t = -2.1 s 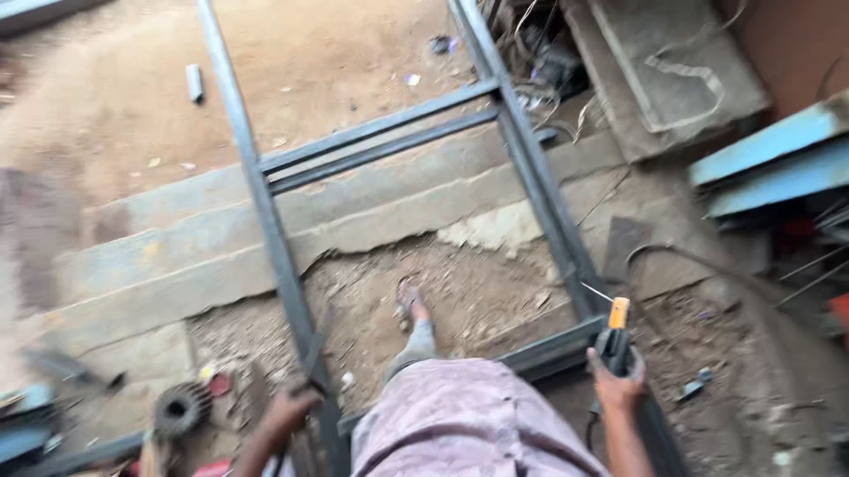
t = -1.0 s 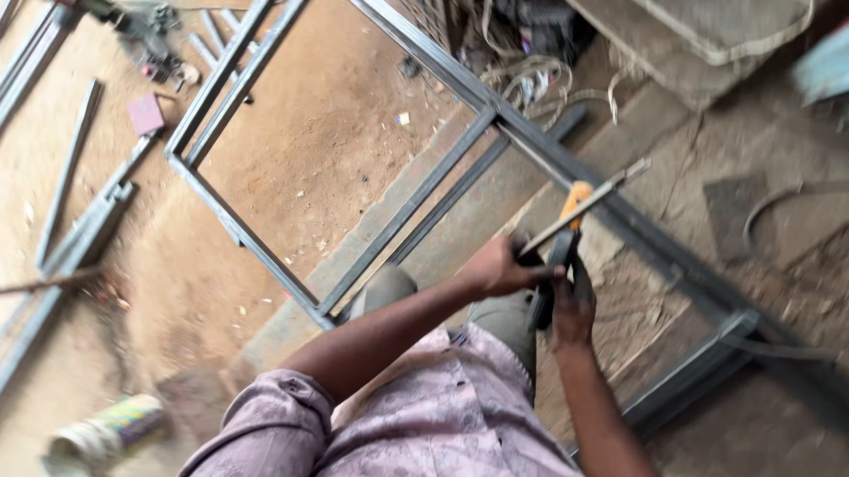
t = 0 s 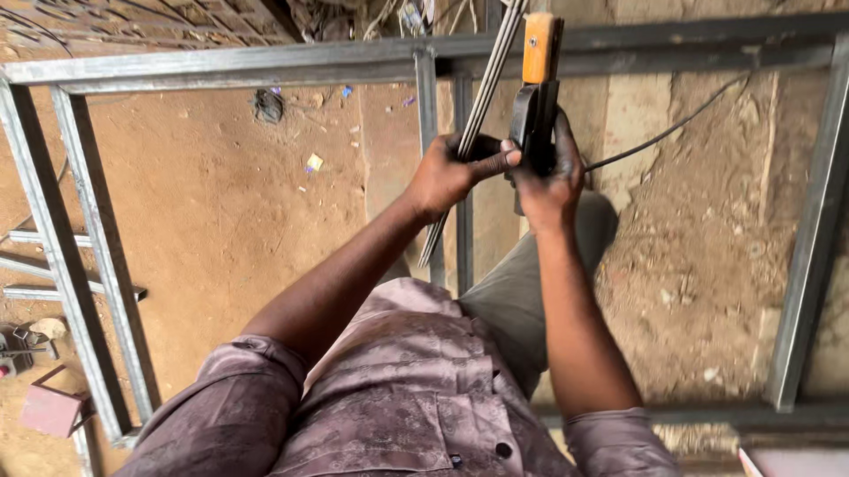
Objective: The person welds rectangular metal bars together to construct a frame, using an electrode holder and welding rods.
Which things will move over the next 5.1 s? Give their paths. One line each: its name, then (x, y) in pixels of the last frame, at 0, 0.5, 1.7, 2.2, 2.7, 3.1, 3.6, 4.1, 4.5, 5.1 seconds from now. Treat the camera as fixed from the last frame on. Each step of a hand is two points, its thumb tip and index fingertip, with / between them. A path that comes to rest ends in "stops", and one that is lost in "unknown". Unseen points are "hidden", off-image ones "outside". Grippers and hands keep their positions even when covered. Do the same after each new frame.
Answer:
orange and black electrode holder: (536, 106) (499, 145) (479, 103) (479, 116) (458, 114) (455, 106) (457, 102) (453, 104) (452, 102) (455, 95)
bundle of welding rods: (471, 133) (444, 171) (451, 134) (441, 160) (428, 160) (425, 154) (423, 163) (421, 162) (421, 163) (405, 149)
left hand: (513, 158)/(509, 152) (476, 197)/(473, 190) (476, 148)/(476, 142) (469, 168)/(469, 160) (449, 166)/(451, 153) (445, 162)/(450, 142) (436, 167)/(445, 143) (435, 168)/(445, 145) (434, 170)/(445, 148) (432, 155)/(432, 158)
right hand: (507, 147)/(544, 107) (475, 186)/(507, 150) (465, 133)/(487, 102) (465, 150)/(497, 114) (447, 142)/(469, 104) (447, 138)/(468, 102) (449, 134)/(471, 98) (444, 134)/(466, 96) (445, 133)/(466, 98) (448, 126)/(473, 91)

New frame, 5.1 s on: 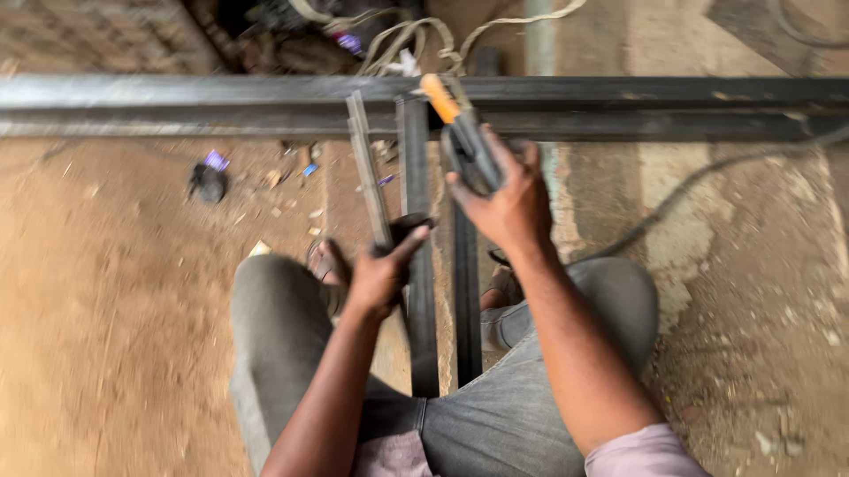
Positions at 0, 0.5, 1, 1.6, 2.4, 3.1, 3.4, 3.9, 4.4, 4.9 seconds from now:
orange and black electrode holder: (464, 134) (474, 136) (475, 125) (472, 131) (521, 142) (523, 157) (519, 155) (498, 156) (506, 156) (533, 140)
bundle of welding rods: (379, 219) (370, 245) (374, 249) (363, 251) (381, 263) (380, 271) (378, 263) (375, 258) (366, 190) (377, 242)
left hand: (424, 229)/(424, 236) (406, 252)/(394, 255) (408, 257)/(392, 261) (398, 257)/(377, 250) (412, 259)/(395, 265) (402, 258)/(383, 267) (406, 259)/(388, 259) (403, 248)/(394, 256) (410, 204)/(402, 210) (415, 241)/(399, 250)
right hand: (452, 182)/(492, 128) (445, 192)/(493, 130) (450, 184)/(503, 127) (452, 190)/(493, 130) (504, 190)/(548, 144) (498, 192)/(531, 158) (494, 201)/(541, 158) (468, 205)/(517, 148) (480, 199)/(527, 147) (516, 178)/(550, 144)

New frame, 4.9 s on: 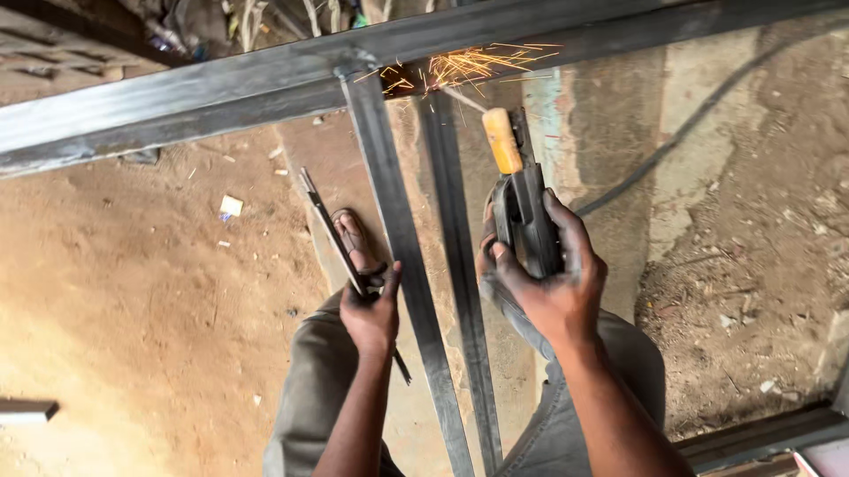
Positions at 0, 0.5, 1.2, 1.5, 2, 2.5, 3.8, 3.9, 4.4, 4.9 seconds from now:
orange and black electrode holder: (524, 193) (505, 190) (468, 224) (502, 201) (502, 211) (458, 223) (443, 216) (449, 204) (446, 237) (444, 243)
bundle of welding rods: (356, 276) (346, 253) (345, 259) (363, 293) (366, 333) (366, 304) (372, 288) (370, 290) (371, 286) (374, 280)
left hand: (396, 268)/(381, 273) (385, 243)/(372, 254) (386, 248)/(374, 263) (404, 281)/(390, 294) (404, 321)/(390, 332) (393, 286)/(390, 301) (403, 276)/(396, 291) (400, 277)/(394, 292) (400, 275)/(396, 289) (404, 268)/(398, 283)
right hand: (504, 250)/(547, 201) (492, 248)/(529, 188) (467, 273)/(494, 219) (484, 248)/(526, 197) (481, 248)/(528, 207) (449, 260)/(481, 219) (437, 256)/(469, 207) (440, 245)/(477, 197) (437, 275)/(471, 230) (436, 283)/(467, 235)

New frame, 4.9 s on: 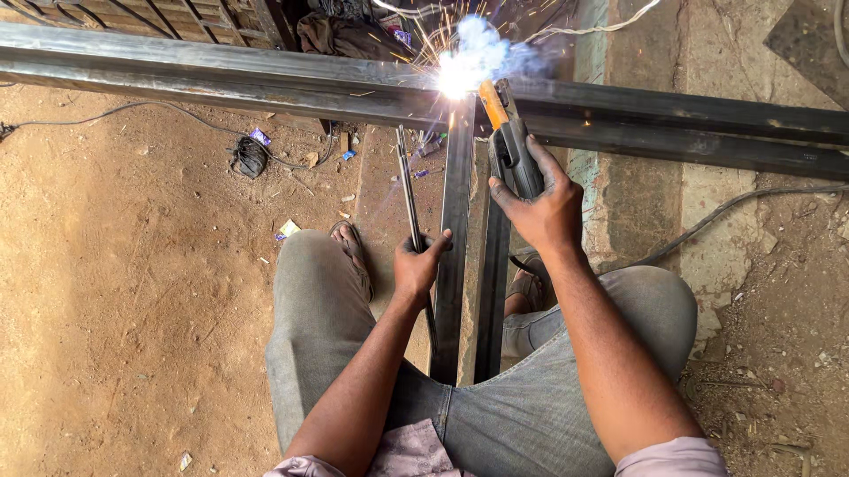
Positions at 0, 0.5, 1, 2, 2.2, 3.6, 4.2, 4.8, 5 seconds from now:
bundle of welding rods: (417, 240) (417, 240) (418, 240) (418, 240) (417, 239) (424, 234) (451, 235) (456, 241) (457, 242)
left hand: (447, 235)/(436, 252) (447, 235)/(435, 253) (448, 237)/(436, 252) (448, 236)/(437, 252) (449, 237)/(437, 253) (452, 231)/(446, 245) (445, 217)/(464, 225) (450, 222)/(468, 233) (451, 223)/(468, 233)

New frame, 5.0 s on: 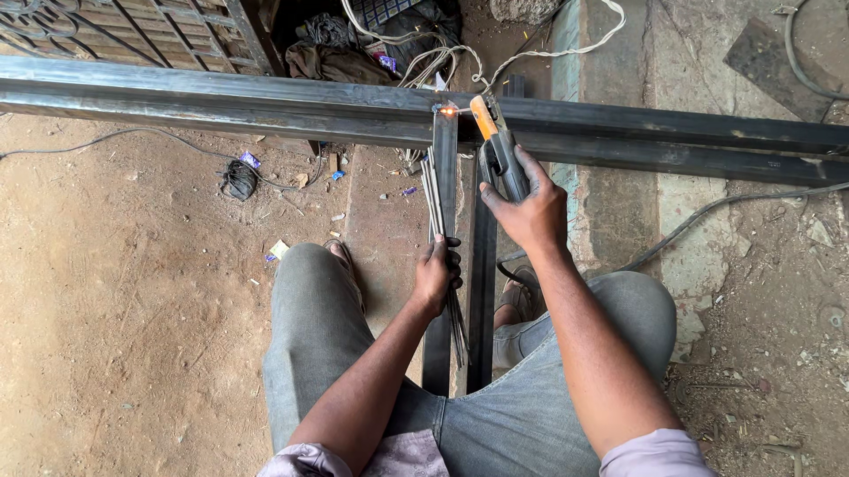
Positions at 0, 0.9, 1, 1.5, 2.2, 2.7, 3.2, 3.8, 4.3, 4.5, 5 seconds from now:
orange and black electrode holder: (500, 150) (498, 149) (497, 150) (492, 150) (497, 150) (522, 155) (527, 175) stops
right hand: (483, 189)/(519, 148) (481, 191)/(516, 150) (481, 189)/(515, 147) (476, 190)/(509, 148) (481, 190)/(516, 150) (501, 195)/(539, 162) (510, 208)/(543, 177) stops

